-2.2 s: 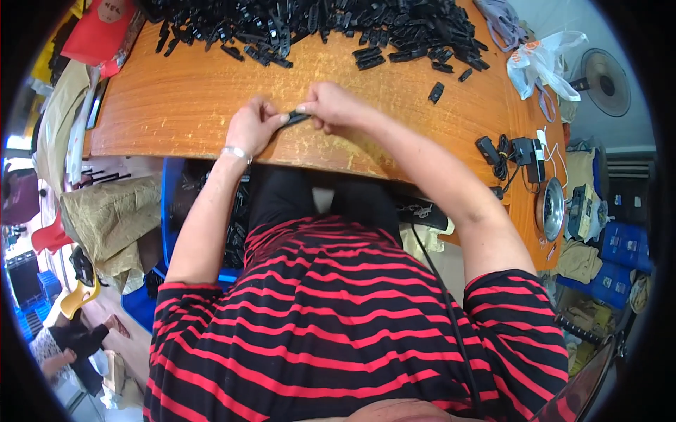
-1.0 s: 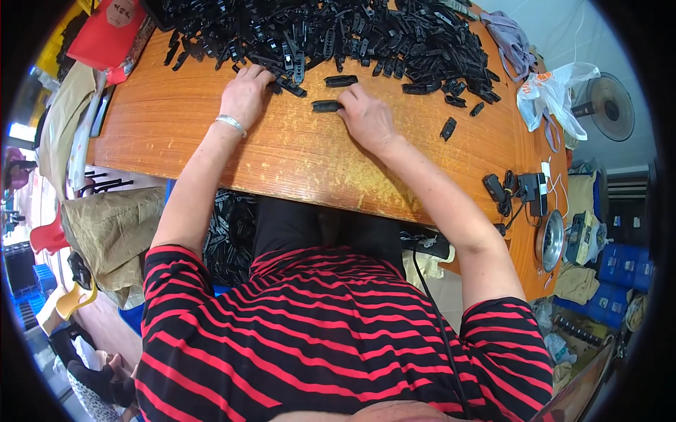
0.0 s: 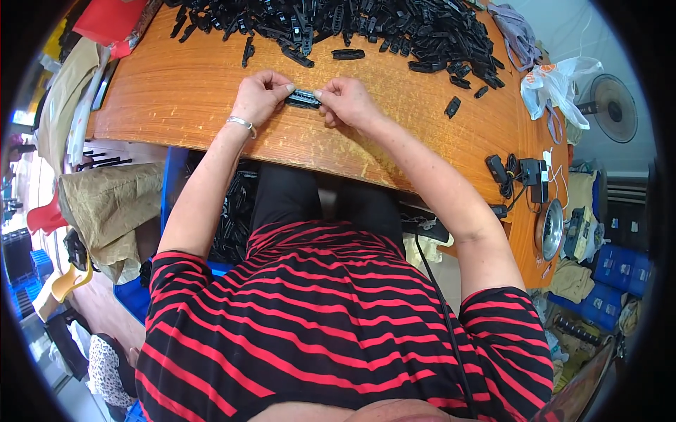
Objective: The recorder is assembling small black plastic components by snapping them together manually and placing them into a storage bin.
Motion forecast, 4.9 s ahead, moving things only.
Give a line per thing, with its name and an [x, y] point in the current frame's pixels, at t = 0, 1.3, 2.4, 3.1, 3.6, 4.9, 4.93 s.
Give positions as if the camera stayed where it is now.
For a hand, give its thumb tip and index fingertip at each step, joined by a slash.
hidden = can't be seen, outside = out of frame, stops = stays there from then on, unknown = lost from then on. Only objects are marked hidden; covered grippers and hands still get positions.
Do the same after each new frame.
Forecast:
black plastic clip base: [349, 54] [349, 55] [312, 90] [314, 93] [308, 105] hidden hidden
slim black plastic clip insert: [299, 57] [299, 57] [311, 81] [314, 86] [309, 100] hidden hidden
slim black plastic clip insert: [248, 51] [248, 51] [248, 51] [248, 51] [248, 51] [278, 50] [278, 54]
black plastic clip base: [452, 107] [452, 107] [452, 107] [452, 107] [452, 107] [348, 77] [345, 78]
left hand: [293, 85]/[289, 86] [228, 99]/[224, 93] [302, 67]/[300, 71] [308, 77]/[298, 80] [293, 94]/[287, 94] [279, 57]/[272, 35] [278, 63]/[274, 40]
right hand: [312, 91]/[319, 100] [358, 63]/[362, 53] [323, 81]/[328, 82] [323, 84]/[333, 91] [318, 95]/[330, 103] [341, 81]/[343, 63] [338, 82]/[339, 63]

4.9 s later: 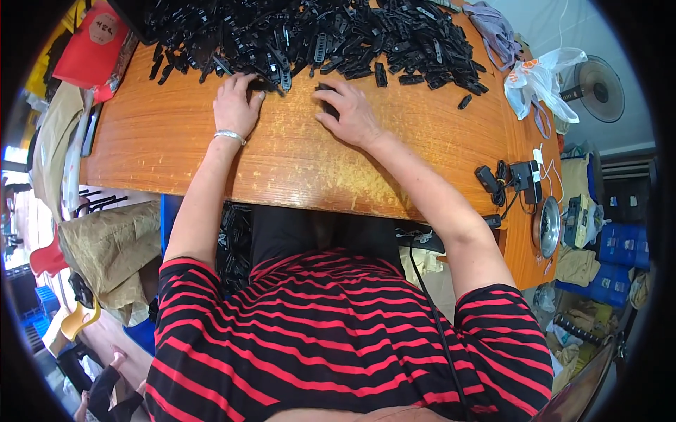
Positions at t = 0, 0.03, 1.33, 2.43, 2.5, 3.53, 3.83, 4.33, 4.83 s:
slim black plastic clip insert: [257, 87] [257, 91] [244, 136] [278, 147] [279, 147] hidden hidden hidden hidden
black plastic clip base: [330, 109] [326, 110] [271, 151] [279, 152] [280, 152] hidden hidden hidden hidden
slim black plastic clip insert: hidden hidden [260, 109] [260, 109] [260, 109] [263, 114] [257, 116] [289, 132] [293, 136]
black plastic clip base: hidden hidden [343, 119] [343, 119] [343, 119] [308, 131] [291, 142] stops
left hand: [259, 91]/[249, 69] [259, 97]/[252, 74] [245, 144]/[236, 134] [268, 136]/[262, 138] [269, 137]/[262, 139] [257, 116]/[261, 105] [259, 117]/[253, 113] [283, 118]/[278, 120] [289, 124]/[277, 128]
right hand: [323, 110]/[323, 92] [320, 112]/[319, 92] [279, 146]/[280, 134] [286, 140]/[296, 142] [287, 142]/[298, 143] [319, 139]/[323, 130] [286, 139]/[291, 123] [298, 126]/[305, 133] [299, 132]/[313, 137]

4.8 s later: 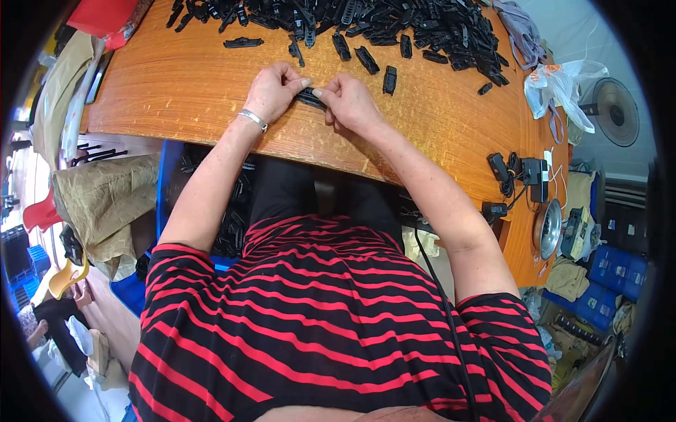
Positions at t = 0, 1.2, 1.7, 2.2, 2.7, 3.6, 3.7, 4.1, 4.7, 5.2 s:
black plastic clip base: [367, 60] [365, 56] [329, 85] [284, 92] [297, 88] [294, 93] [293, 90] [281, 106] hidden hidden
slim black plastic clip insert: [296, 52] [296, 52] [295, 58] [276, 75] [294, 99] [294, 87] [293, 84] [284, 100] hidden hidden
left hand: [307, 82]/[294, 84] [202, 143]/[193, 147] [290, 56]/[297, 47] [281, 73]/[264, 65] [282, 89]/[277, 79] [286, 81]/[274, 83] [287, 81]/[274, 81] [269, 93]/[264, 95] [229, 105]/[227, 107] [263, 100]/[258, 104]
right hand: [317, 90]/[330, 97] [351, 71]/[366, 70] [337, 92]/[343, 85] [284, 102]/[291, 89] [312, 103]/[315, 104] [303, 85]/[315, 92] [303, 84]/[316, 91] [302, 102]/[314, 101] [497, 102]/[499, 104] [570, 92]/[573, 98]

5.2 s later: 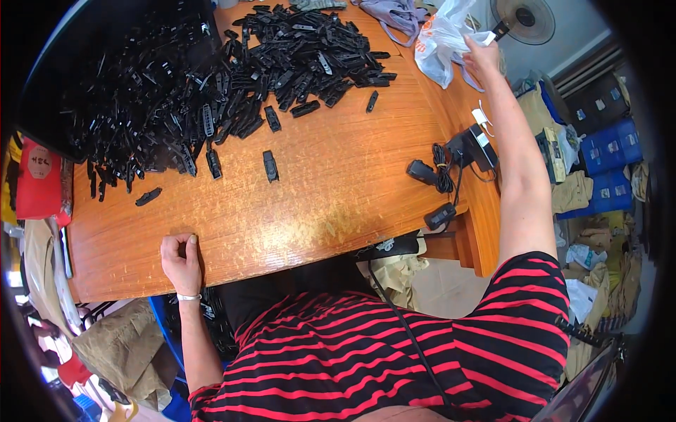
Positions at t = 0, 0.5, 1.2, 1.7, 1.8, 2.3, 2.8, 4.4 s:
white plastic bag with orange print: [446, 42] [442, 40] [434, 47] [308, 104] [245, 146] [215, 156] [132, 196] [144, 188]
small black plastic piece: [372, 101] [372, 101] [372, 101] [372, 101] [372, 101] [369, 99] [367, 97] [327, 161]
left hand: [188, 237]/[186, 242] [186, 239]/[184, 242] [189, 235]/[186, 238] [235, 159]/[272, 143] [223, 158]/[260, 133] [217, 189]/[230, 163] [170, 220]/[189, 193] [194, 372]/[190, 376]
right hand: [461, 34]/[468, 36] outside/[482, 5] outside unknown

